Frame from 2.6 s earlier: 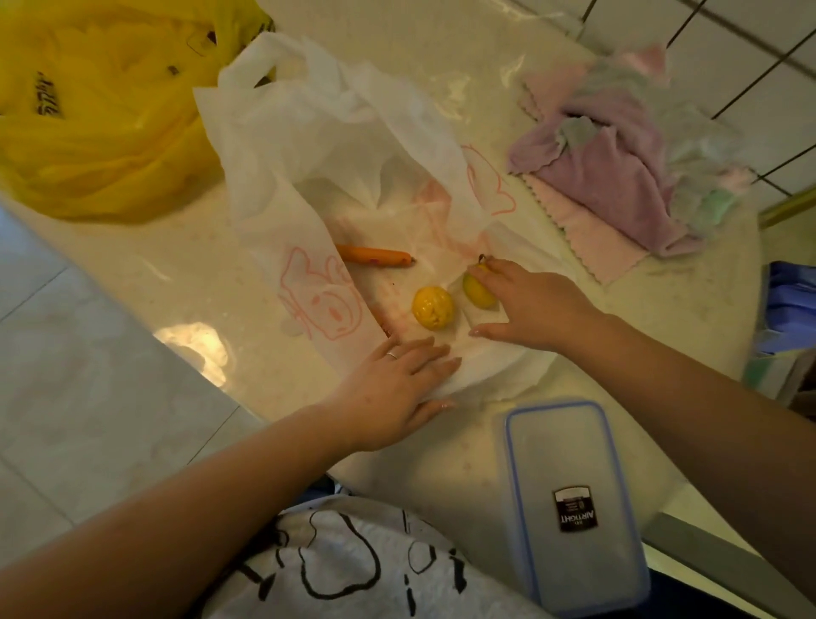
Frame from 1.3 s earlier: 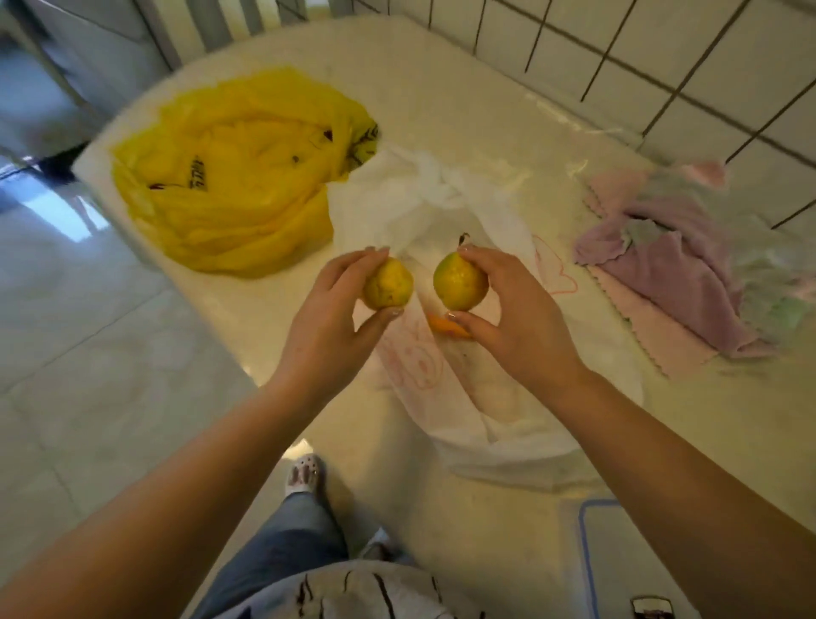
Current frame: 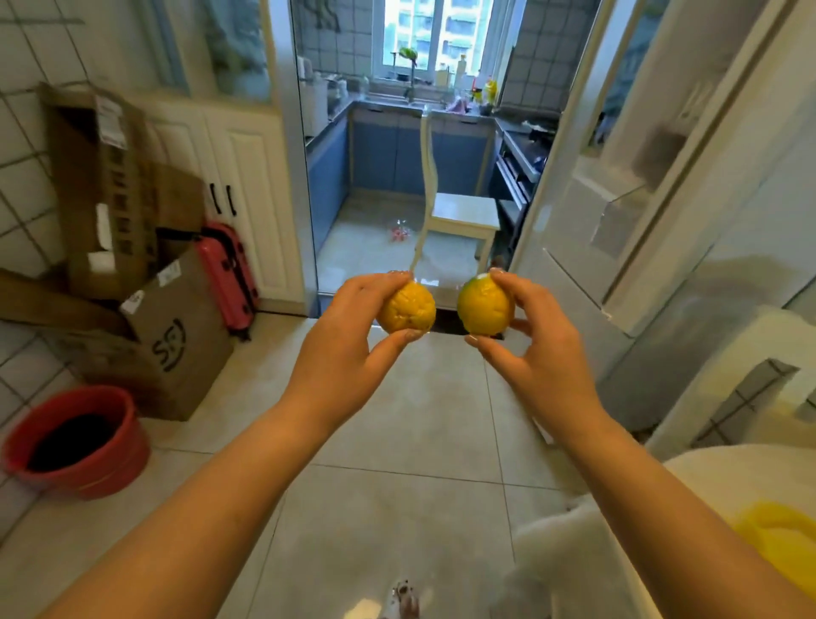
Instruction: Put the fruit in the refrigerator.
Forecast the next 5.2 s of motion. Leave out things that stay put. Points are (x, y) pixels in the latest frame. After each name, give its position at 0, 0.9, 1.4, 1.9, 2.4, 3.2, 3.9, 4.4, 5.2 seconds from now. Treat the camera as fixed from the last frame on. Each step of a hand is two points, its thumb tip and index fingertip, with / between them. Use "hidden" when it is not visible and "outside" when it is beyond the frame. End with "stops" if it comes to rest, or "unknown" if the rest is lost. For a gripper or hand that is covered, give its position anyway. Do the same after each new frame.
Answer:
wrinkled yellow citrus fruit: (408, 309) (482, 125) (574, 114) (660, 138) (676, 150) (659, 193) (654, 215) stops
green-yellow citrus fruit with stem: (486, 305) (517, 120) (595, 101) (675, 130) (676, 174) (661, 206) (651, 221) stops
left hand: (421, 331)/(411, 275) (483, 131)/(488, 107) (570, 120)/(584, 101) (656, 147)/(680, 128) (673, 158)/(697, 147) (655, 197)/(677, 199) (652, 217)/(668, 223) (655, 173)/(678, 172) (510, 217)/(529, 222)
right hand: (466, 337)/(490, 274) (504, 139)/(527, 107) (582, 120)/(610, 87) (655, 146)/(693, 116) (655, 182)/(697, 162) (635, 214)/(680, 194) (634, 222)/(676, 211) (634, 188)/(679, 186) (490, 217)/(512, 226)

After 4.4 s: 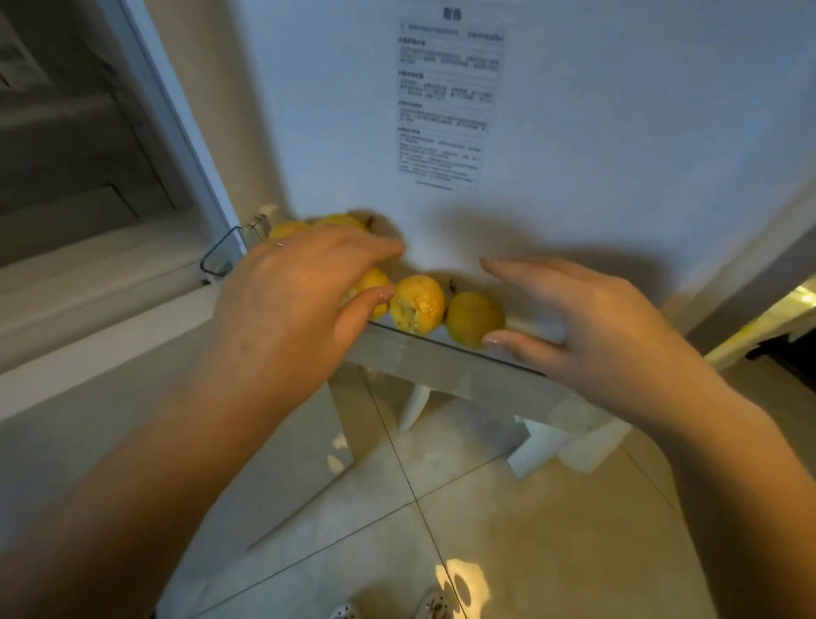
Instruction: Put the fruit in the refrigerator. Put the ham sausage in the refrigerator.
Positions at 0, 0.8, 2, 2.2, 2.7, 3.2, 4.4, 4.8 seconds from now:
pair of orange ham sausages: hidden hidden hidden hidden (779, 203) (779, 203) (779, 203) (760, 209)
left hand: (388, 287)/(397, 243) outside outside outside outside outside/(792, 192) (815, 215)/(807, 215) (756, 221)/(751, 217)
right hand: (486, 339)/(474, 253) outside outside outside outside outside/(801, 197) outside/(805, 216) (807, 226)/(788, 225)

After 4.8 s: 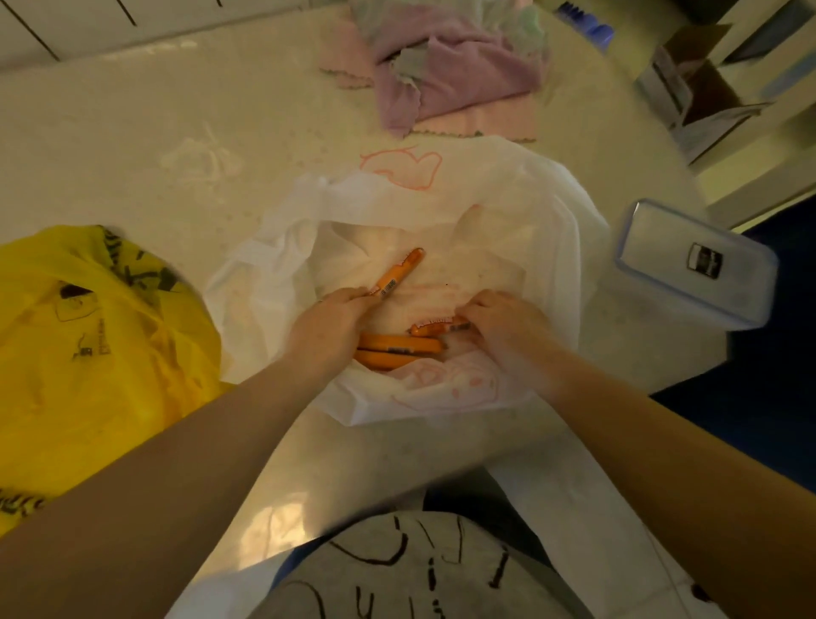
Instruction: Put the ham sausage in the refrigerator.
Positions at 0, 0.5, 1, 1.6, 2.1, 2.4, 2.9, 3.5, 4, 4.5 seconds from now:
pair of orange ham sausages: (393, 279) (423, 290) (421, 286) (411, 293) (420, 306) (426, 298) (425, 177) outside hidden hidden
pair of orange ham sausages: (394, 352) (394, 352) (394, 352) (399, 351) (396, 349) (397, 341) (329, 213) outside hidden hidden
left hand: (363, 309)/(383, 288) (383, 300)/(398, 279) (385, 291)/(398, 286) (379, 368)/(387, 334) (385, 363)/(383, 344) (385, 350)/(391, 330) (344, 219)/(315, 198) outside unknown
right hand: (468, 325)/(456, 309) (465, 303)/(449, 290) (454, 304)/(443, 286) (424, 301)/(416, 270) (428, 311)/(420, 293) (438, 303)/(420, 288) (404, 181)/(408, 180) outside unknown

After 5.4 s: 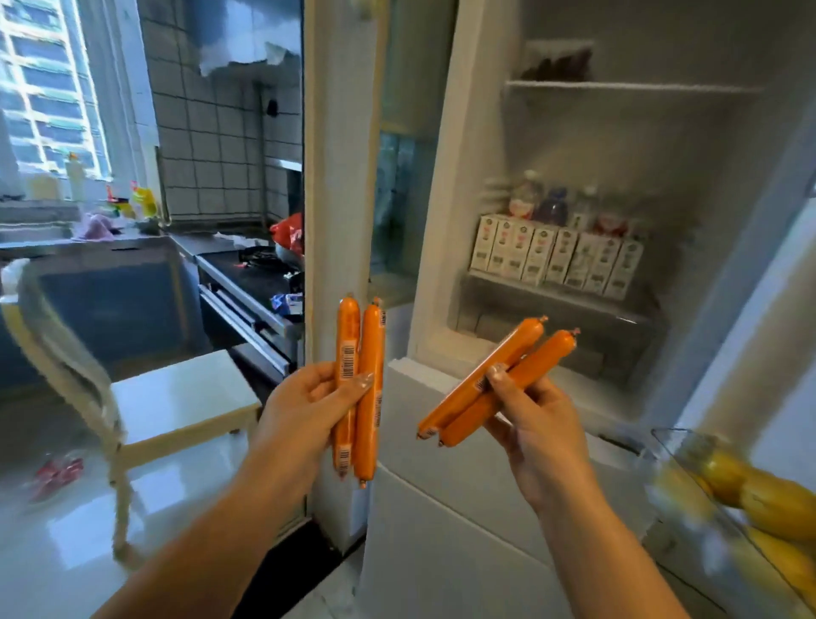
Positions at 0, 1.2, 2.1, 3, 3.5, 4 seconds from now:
pair of orange ham sausages: (497, 383) (584, 243) (575, 285) stops
pair of orange ham sausages: (358, 389) (500, 292) (501, 301) (575, 242) (602, 287) (586, 293)
left hand: (364, 375)/(363, 366) (503, 283)/(507, 285) (503, 293)/(508, 296) (580, 249)/(580, 236) (598, 293)/(606, 281) (580, 314)/(586, 293)
right hand: (493, 369)/(490, 365) (575, 249)/(579, 248) (578, 290)/(582, 275) (627, 237)/(638, 220) (615, 294)/(623, 281) (611, 311)/(616, 295)

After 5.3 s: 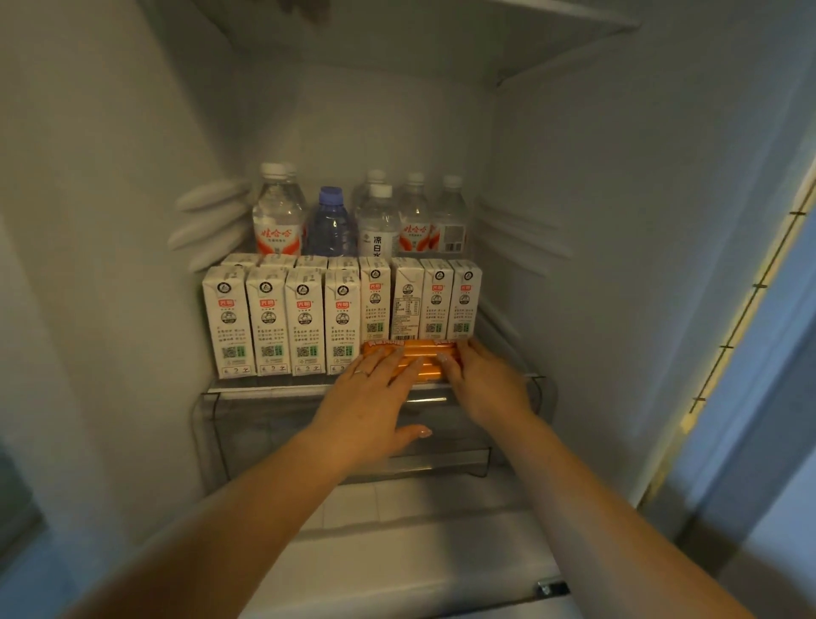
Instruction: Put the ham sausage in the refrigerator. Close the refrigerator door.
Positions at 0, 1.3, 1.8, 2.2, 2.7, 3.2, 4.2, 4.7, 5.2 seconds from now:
white refrigerator door: (771, 498) (771, 498) (771, 498) outside outside outside (483, 180) (415, 200) (426, 192)

